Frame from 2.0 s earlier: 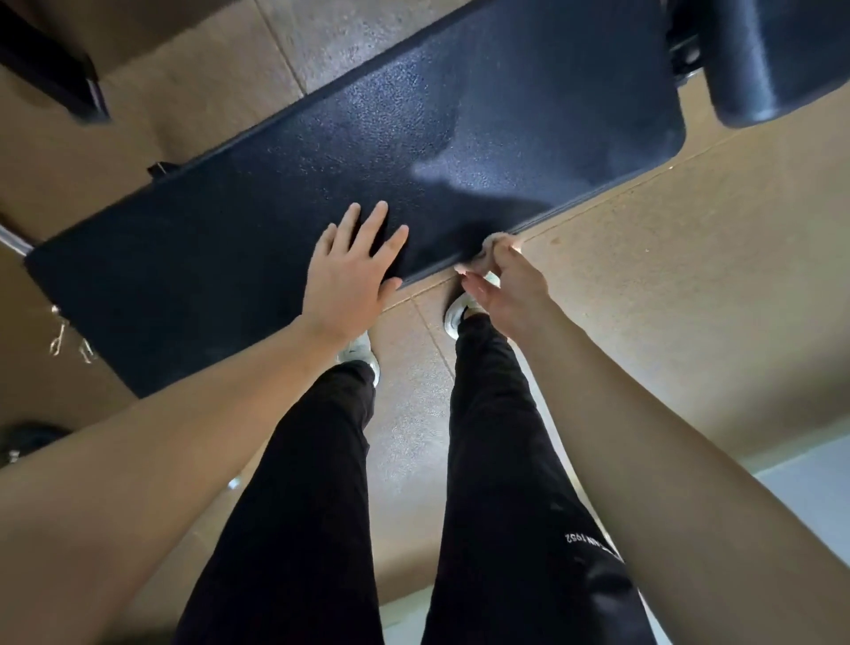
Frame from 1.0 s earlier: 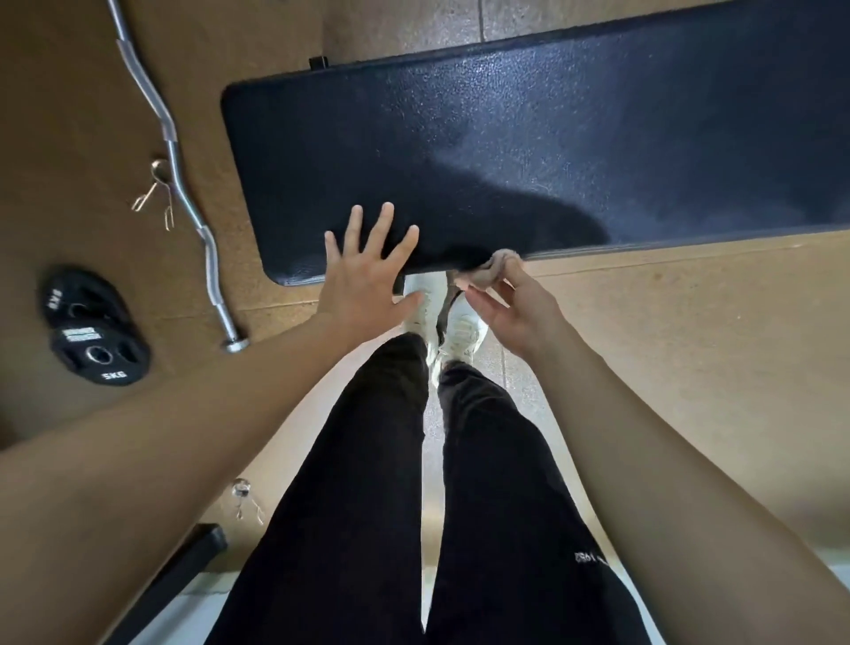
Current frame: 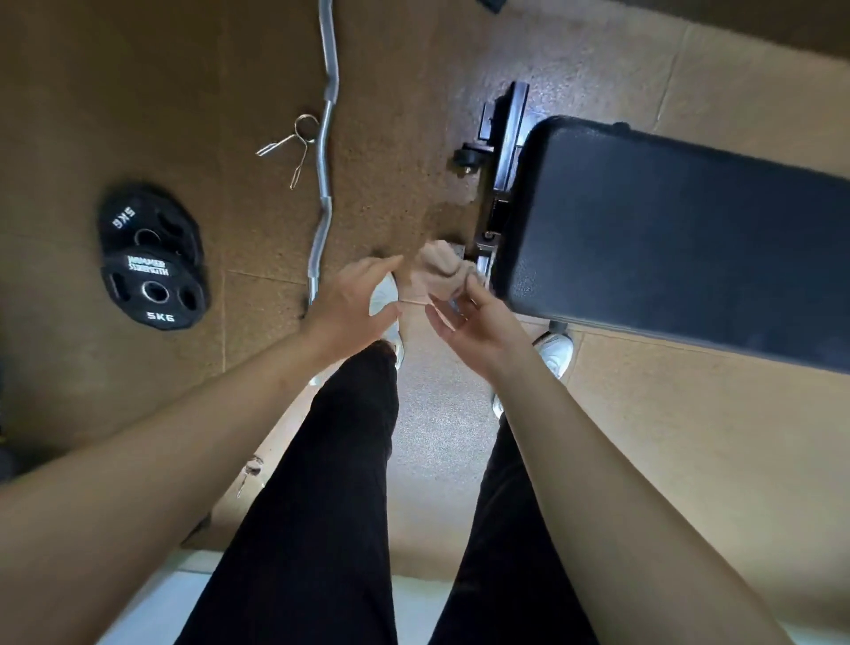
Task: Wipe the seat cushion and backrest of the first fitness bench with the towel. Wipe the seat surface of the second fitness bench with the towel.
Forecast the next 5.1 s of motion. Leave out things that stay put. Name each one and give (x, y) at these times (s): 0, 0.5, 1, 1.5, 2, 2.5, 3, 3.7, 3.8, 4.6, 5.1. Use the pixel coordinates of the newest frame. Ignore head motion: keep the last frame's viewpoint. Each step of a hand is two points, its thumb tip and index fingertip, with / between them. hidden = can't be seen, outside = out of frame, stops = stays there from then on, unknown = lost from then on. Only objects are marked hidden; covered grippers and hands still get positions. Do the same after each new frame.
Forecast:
pink striped towel: (441, 270) (391, 150) outside outside outside outside outside outside outside outside outside
left hand: (393, 304)/(396, 260) (376, 185)/(370, 159) outside outside outside outside outside outside outside outside outside
right hand: (459, 279)/(450, 277) (409, 194)/(397, 166) outside outside outside outside outside outside outside outside outside

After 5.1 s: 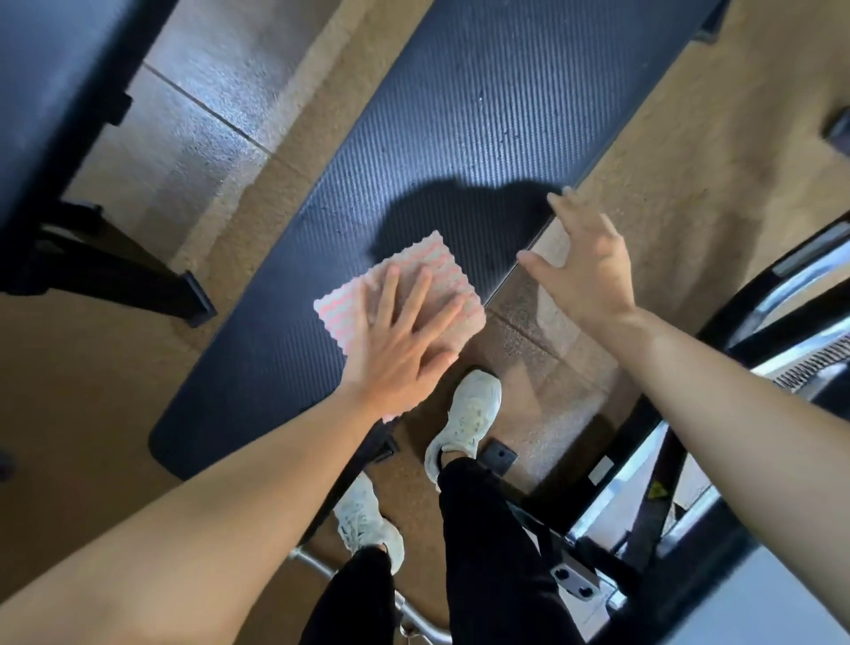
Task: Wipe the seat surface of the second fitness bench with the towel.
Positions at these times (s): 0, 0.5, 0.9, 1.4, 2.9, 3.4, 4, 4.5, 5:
pink striped towel: (404, 311) (379, 195) (459, 232) (443, 105) (589, 50) outside outside outside outside
left hand: (454, 351)/(451, 295) (420, 190)/(377, 143) (507, 281)/(506, 225) (480, 105)/(444, 44) (653, 85)/(641, 28) (653, 7)/outside outside outside outside
right hand: (523, 249)/(556, 192) (533, 212)/(581, 135) (549, 213)/(579, 134) (574, 212)/(579, 141) (720, 17)/outside outside outside outside outside

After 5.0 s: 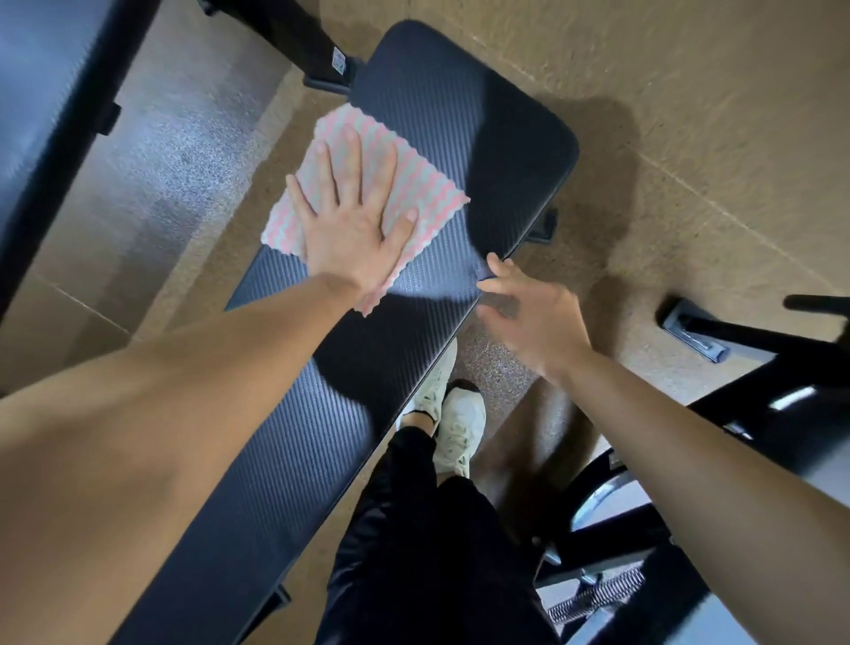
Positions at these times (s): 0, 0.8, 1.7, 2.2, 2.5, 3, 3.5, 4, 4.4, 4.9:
pink striped towel: (365, 202) (412, 109) (494, 151) (482, 160) (545, 140) (557, 77) (490, 37) (348, 38) (317, 100) (247, 207)
left hand: (408, 209)/(382, 150) (432, 96)/(413, 27) (570, 180)/(567, 114) (459, 250)/(407, 202) (476, 245)/(411, 196) (479, 246)/(410, 190) (469, 266)/(409, 200) (436, 251)/(391, 199) (352, 338)/(290, 306) (318, 378)/(233, 354)
right hand: (480, 304)/(479, 267) (537, 200)/(552, 167) (620, 168)/(624, 140) (493, 191)/(504, 113) (563, 129)/(561, 135) (557, 80)/(547, 101) (455, 8)/(461, 75) (380, 74)/(375, 62) (347, 169)/(322, 141) (280, 271)/(241, 244)

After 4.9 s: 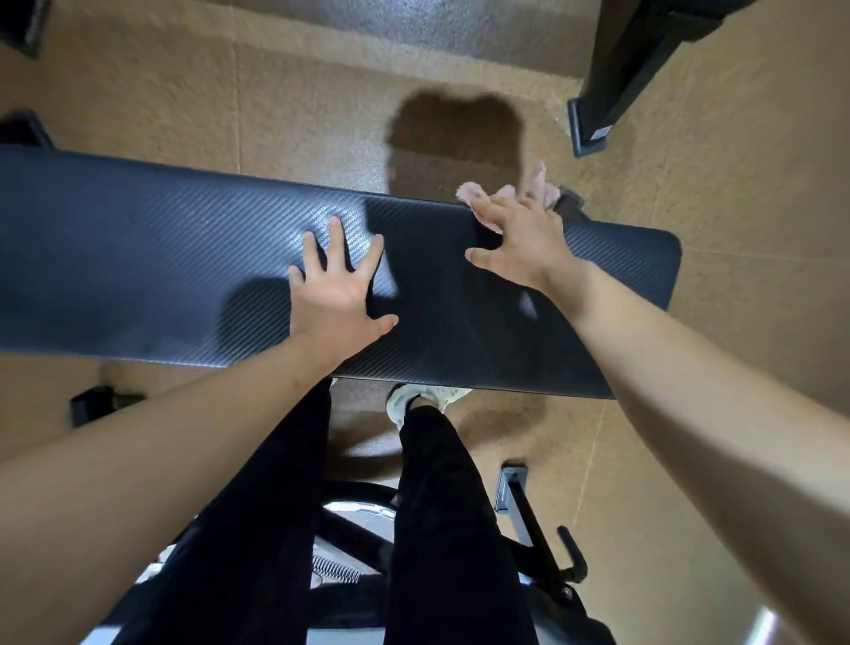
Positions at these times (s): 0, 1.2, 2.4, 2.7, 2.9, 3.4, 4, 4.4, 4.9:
pink striped towel: (510, 195) (218, 153) outside outside outside outside outside outside outside
left hand: (398, 320)/(374, 235) (190, 291)/(118, 213) outside outside outside outside outside outside outside
right hand: (470, 247)/(469, 193) (214, 256)/(191, 160) outside outside outside outside outside outside outside

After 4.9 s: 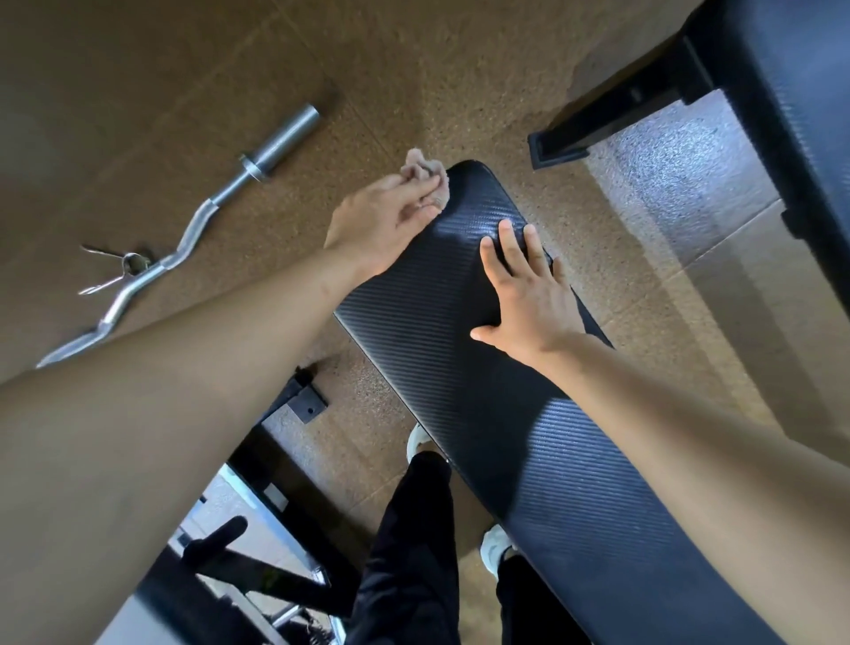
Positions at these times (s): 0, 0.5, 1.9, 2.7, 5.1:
pink striped towel: (425, 180) (330, 275) (490, 502) (559, 601) hidden
left hand: (436, 204)/(440, 173) (384, 322)/(332, 251) (561, 565)/(478, 499) outside/(551, 581) outside
right hand: (473, 330)/(491, 236) (473, 333)/(492, 238) (612, 553)/(621, 497) (583, 642)/(566, 624) unknown

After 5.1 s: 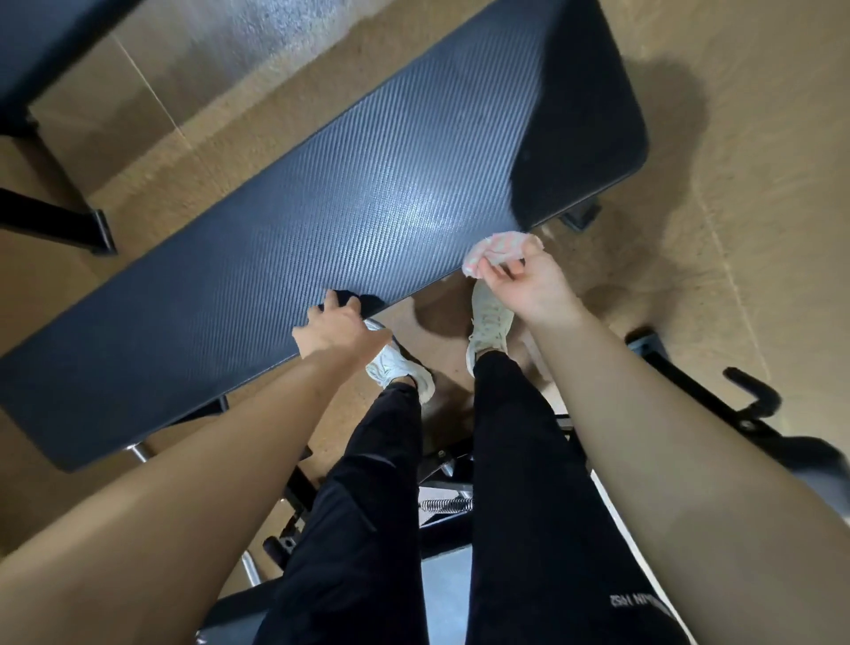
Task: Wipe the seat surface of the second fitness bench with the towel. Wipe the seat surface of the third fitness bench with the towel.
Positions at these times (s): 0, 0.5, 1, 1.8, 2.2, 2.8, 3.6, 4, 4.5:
pink striped towel: hidden (616, 195) (644, 105) outside outside outside outside outside outside
left hand: (384, 332)/(354, 304) (517, 246)/(514, 173) (531, 188)/(522, 92) (564, 145)/(518, 103) outside outside outside outside outside

